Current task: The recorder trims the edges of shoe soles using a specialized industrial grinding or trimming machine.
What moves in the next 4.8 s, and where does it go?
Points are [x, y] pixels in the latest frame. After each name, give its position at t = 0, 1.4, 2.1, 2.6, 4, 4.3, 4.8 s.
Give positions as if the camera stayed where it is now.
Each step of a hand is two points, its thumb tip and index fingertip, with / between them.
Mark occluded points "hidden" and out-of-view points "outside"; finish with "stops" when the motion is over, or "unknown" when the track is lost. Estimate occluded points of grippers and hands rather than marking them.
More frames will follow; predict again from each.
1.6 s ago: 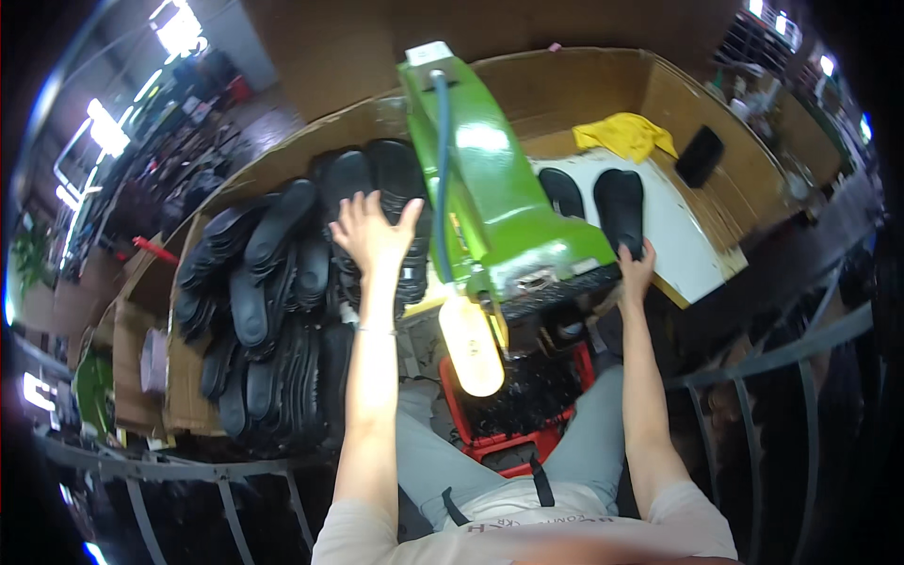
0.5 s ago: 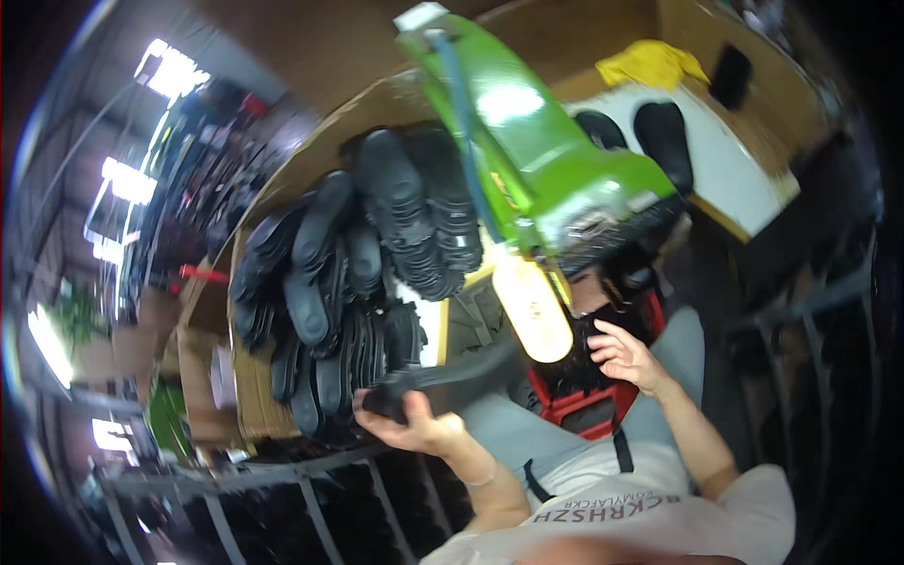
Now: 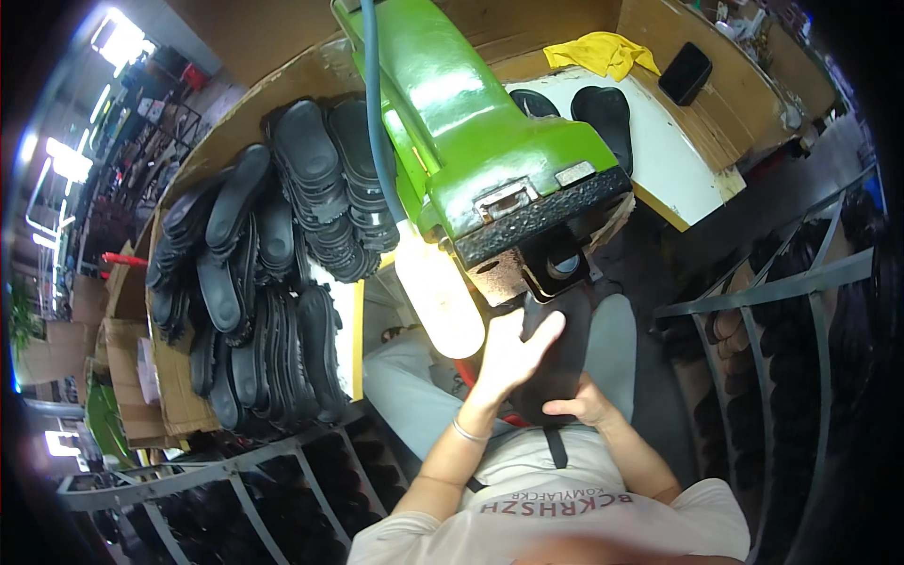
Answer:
black shoe sole: [552, 353] [504, 377] [544, 334] [542, 337] [583, 321] [590, 350] [574, 320]
left hand: [547, 321]/[543, 316] [476, 406]/[470, 392] [518, 352]/[504, 338] [480, 336]/[459, 321] [514, 329]/[515, 319] [553, 306]/[544, 290] [499, 334]/[495, 321]
right hand: [548, 410]/[539, 386] [524, 314]/[525, 277] [567, 296]/[569, 274] [591, 292]/[597, 266] [631, 319]/[624, 299] [592, 408]/[579, 385] [641, 283]/[634, 264]

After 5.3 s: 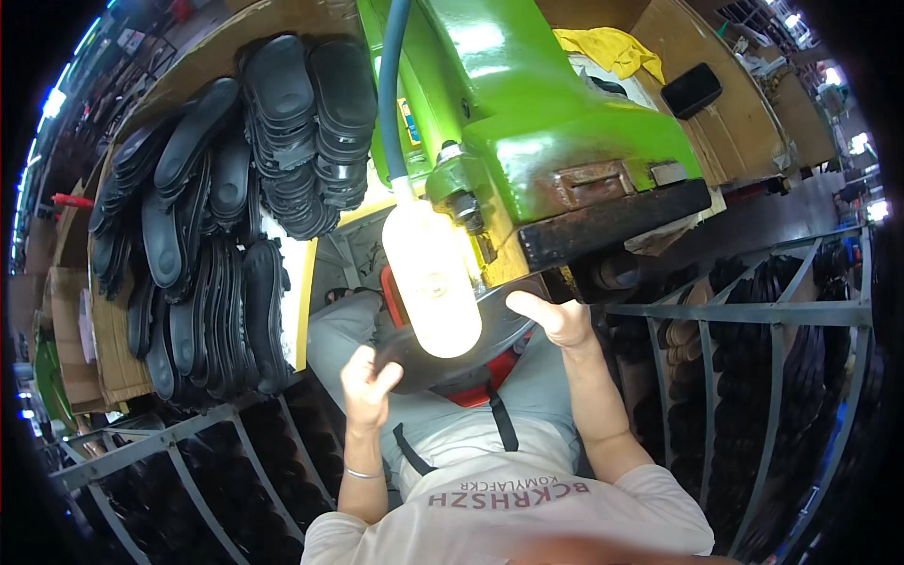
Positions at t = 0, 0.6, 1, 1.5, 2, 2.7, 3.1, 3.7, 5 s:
black shoe sole: [463, 350] [530, 310] [565, 326] [559, 315] [461, 343] [539, 105] [539, 105] [542, 107] [555, 87]
black shoe sole: [280, 79] [280, 79] [280, 79] [280, 79] [280, 79] [277, 76] [257, 93] [404, 326] [476, 349]
left hand: [407, 365]/[386, 367] [459, 344]/[444, 326] [528, 300]/[519, 296] [496, 312]/[484, 295] [379, 368]/[365, 329] [310, 109]/[278, 99] [272, 136]/[248, 133] [349, 380]/[315, 355] [417, 326]/[437, 310]
right hand: [515, 298]/[518, 262] [597, 285]/[596, 265] [571, 369]/[555, 359] [629, 313]/[624, 293] [542, 308]/[536, 283] [538, 169]/[528, 163] [497, 262]/[490, 252] [513, 145]/[549, 122] [587, 143]/[629, 133]

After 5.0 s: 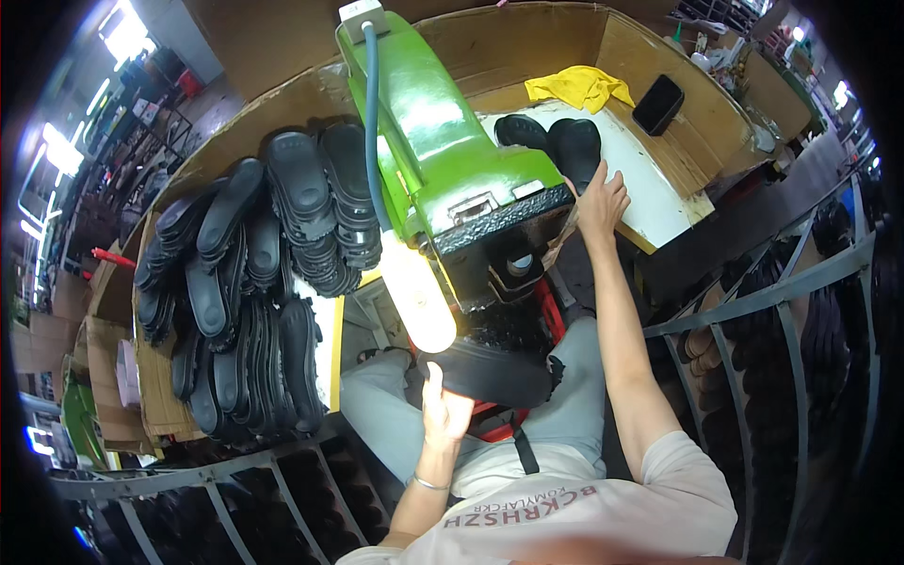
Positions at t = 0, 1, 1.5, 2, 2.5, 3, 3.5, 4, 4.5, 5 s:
black shoe sole: [578, 154] [550, 131] stops
black shoe sole: [486, 377] [538, 362] [545, 324] [466, 379] [512, 378] [532, 327] [444, 378] [547, 338] [562, 320] [518, 362]
left hand: [432, 363]/[450, 348] [517, 340]/[502, 343] [492, 345]/[479, 328] [433, 418]/[429, 402] [486, 352]/[477, 336] [478, 334]/[471, 319] [401, 397]/[389, 391] [484, 378]/[478, 363] [542, 359]/[524, 321] [498, 326]/[493, 322]
right hand: [561, 181]/[596, 162] [571, 416]/[566, 383] [608, 286]/[612, 260] [512, 316]/[512, 291] [540, 427]/[539, 406] [598, 269]/[596, 257] [497, 327]/[500, 289] [592, 263]/[597, 236] [603, 325]/[596, 312] [531, 417]/[521, 408]

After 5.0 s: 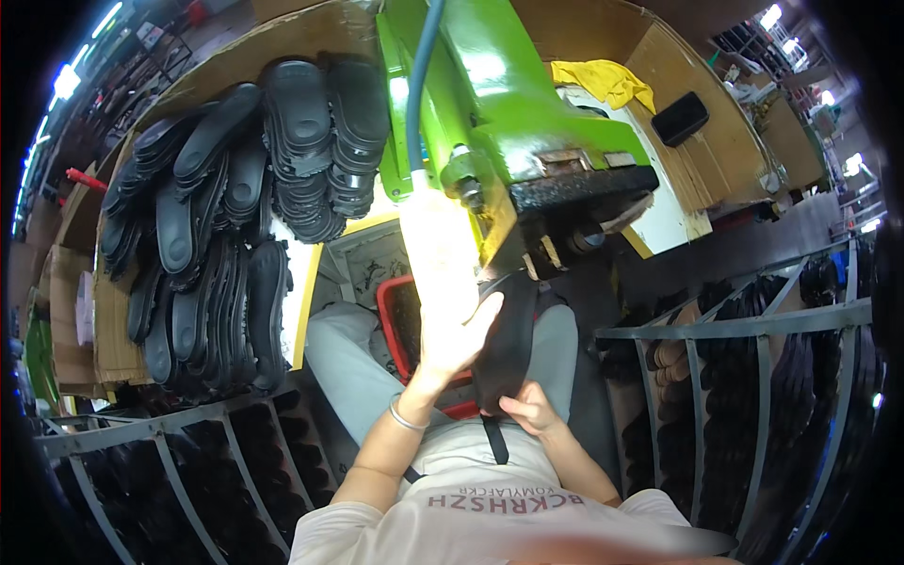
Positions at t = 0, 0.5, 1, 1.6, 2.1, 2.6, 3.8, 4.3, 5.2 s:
black shoe sole: [507, 343] [538, 304] [518, 294] [443, 332] [653, 206] [629, 146] hidden [596, 115] hidden
black shoe sole: [298, 105] [298, 105] [298, 105] [298, 105] [298, 105] [308, 102] [522, 345] [508, 351] [512, 320]
left hand: [494, 302]/[488, 297] [443, 332]/[424, 309] [419, 327]/[406, 314] [358, 335]/[350, 327] [329, 144]/[302, 126] [324, 145]/[286, 125] [452, 353]/[474, 314] [494, 319]/[482, 324] [436, 329]/[428, 304]
right hand: [506, 401]/[496, 390] [595, 319]/[605, 302] [579, 295]/[587, 279] [516, 286]/[531, 272] [677, 268]/[680, 255] [585, 190]/[610, 186] [544, 382]/[549, 356] [510, 411]/[505, 383] [585, 265]/[587, 244]

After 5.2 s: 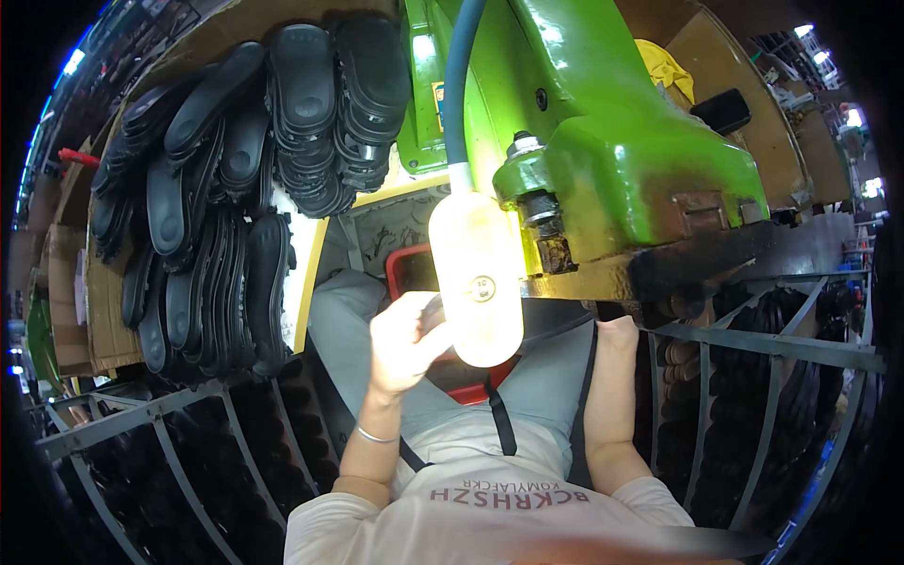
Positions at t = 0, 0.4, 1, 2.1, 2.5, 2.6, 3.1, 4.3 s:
black shoe sole: [534, 322] [440, 358] [533, 354] [559, 355] [563, 362] [566, 355] [533, 329] [552, 340]
left hand: [450, 329]/[443, 301] [390, 374]/[381, 353] [526, 309]/[520, 298] [522, 298]/[521, 290] [512, 309]/[511, 305] [513, 313]/[508, 302] [442, 326]/[431, 308] [508, 330]/[498, 303]
right hand: [614, 264]/[617, 241] [535, 303]/[540, 274] [511, 408]/[510, 376] [546, 408]/[542, 385] [595, 405]/[598, 371] [623, 382]/[624, 352] [613, 278]/[606, 244] [545, 378]/[543, 366]

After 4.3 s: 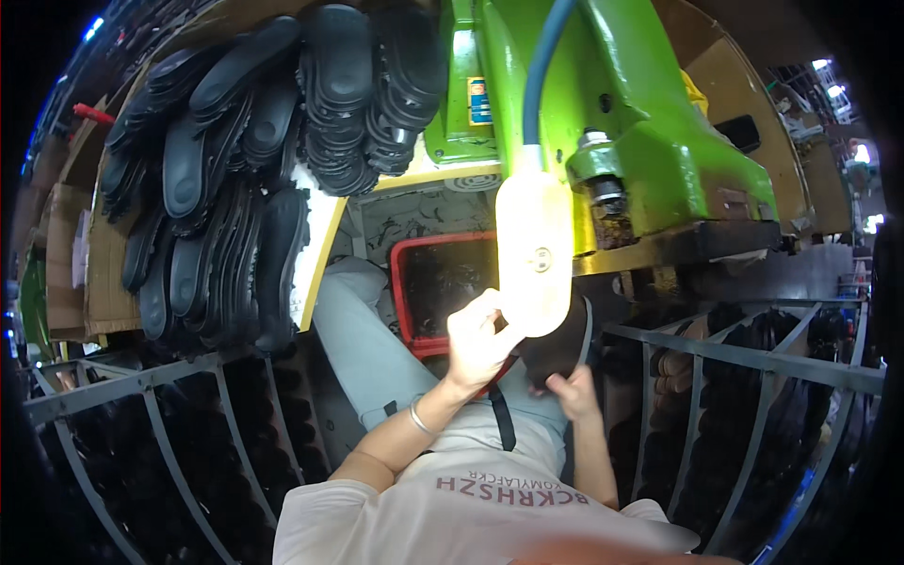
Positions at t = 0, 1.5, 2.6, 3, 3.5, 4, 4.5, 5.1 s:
black shoe sole: [558, 338] [609, 119] hidden hidden hidden hidden hidden hidden
black shoe sole: [340, 54] [305, 219] [592, 313] [499, 319] [572, 292] [487, 338] [576, 303] [480, 344]
left hand: [521, 322]/[513, 295] [248, 326]/[225, 286] [524, 296]/[514, 281] [436, 315]/[429, 292] [516, 300]/[514, 281] [407, 326]/[403, 311] [514, 318]/[500, 295] [404, 343]/[397, 330]
right hand: [549, 375]/[547, 363] [546, 247]/[549, 218] [656, 288]/[655, 266] [608, 273]/[610, 247] [673, 242]/[670, 219] [597, 273]/[593, 263] [656, 240]/[653, 223] [564, 286]/[576, 253]

